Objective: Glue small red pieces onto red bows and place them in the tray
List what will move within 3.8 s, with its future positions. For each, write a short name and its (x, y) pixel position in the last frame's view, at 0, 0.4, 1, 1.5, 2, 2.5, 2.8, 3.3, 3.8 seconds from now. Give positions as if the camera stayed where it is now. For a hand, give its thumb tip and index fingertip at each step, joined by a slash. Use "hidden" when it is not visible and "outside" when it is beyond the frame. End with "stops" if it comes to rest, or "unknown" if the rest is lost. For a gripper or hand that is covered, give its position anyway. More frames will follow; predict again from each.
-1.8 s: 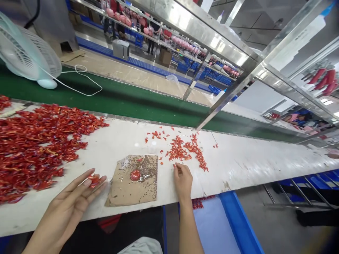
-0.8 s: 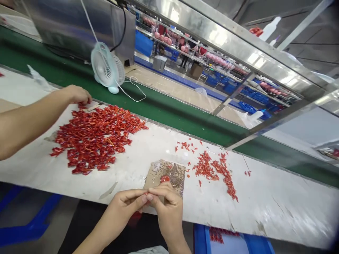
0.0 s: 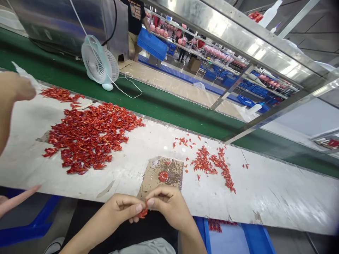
red bow: (144, 212) (151, 205) (144, 203) (153, 199) (145, 191) (144, 187) (147, 187) (149, 192) (142, 198)
small red piece: hidden (166, 175) (160, 179) (168, 182) (171, 179) (167, 177) (166, 178) hidden hidden
left hand: (143, 206)/(145, 214) (148, 208)/(154, 199) (143, 204)/(148, 196) (151, 200)/(154, 193) (144, 192)/(146, 184) (142, 187)/(144, 181) (145, 187)/(148, 180) (146, 189)/(152, 181) (142, 194)/(149, 187)
right hand: (149, 199)/(147, 198) (169, 175)/(166, 176) (161, 177)/(161, 177) (171, 181)/(171, 179) (174, 177)/(172, 177) (170, 176)/(167, 176) (170, 177)/(167, 177) (156, 191)/(154, 192) (145, 194)/(143, 195)

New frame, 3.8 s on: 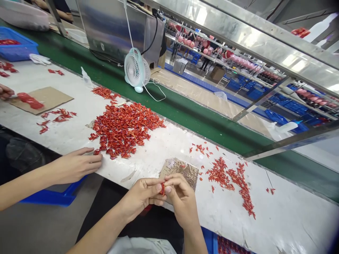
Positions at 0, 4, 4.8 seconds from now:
small red piece: hidden (182, 174) (191, 179)
left hand: (163, 185)/(168, 181) (134, 139)/(131, 132) (161, 168)/(164, 163)
right hand: (167, 186)/(165, 187) (184, 176)/(181, 175) (196, 177)/(192, 176)

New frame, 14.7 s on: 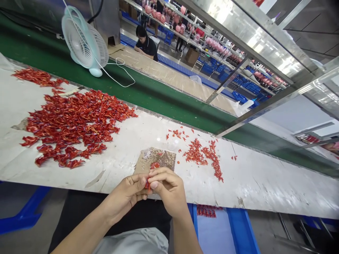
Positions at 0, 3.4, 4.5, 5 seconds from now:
red bow: (148, 184) (219, 213) hidden hidden
right hand: (152, 182)/(149, 181) (222, 209)/(223, 209) (206, 164)/(205, 162) (207, 169)/(206, 167)

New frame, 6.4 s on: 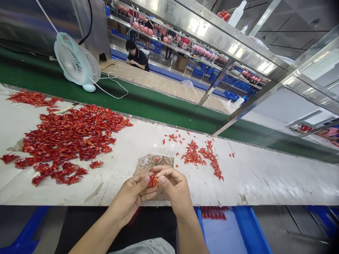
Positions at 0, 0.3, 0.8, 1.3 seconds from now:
red bow: (153, 181) (152, 184) (150, 184) (152, 189)
left hand: (151, 176)/(153, 175) (151, 177)/(155, 177) (150, 177)/(155, 177) (152, 183)/(155, 185)
right hand: (159, 177)/(157, 178) (157, 182)/(155, 182) (154, 181)/(153, 182) (157, 186)/(152, 182)

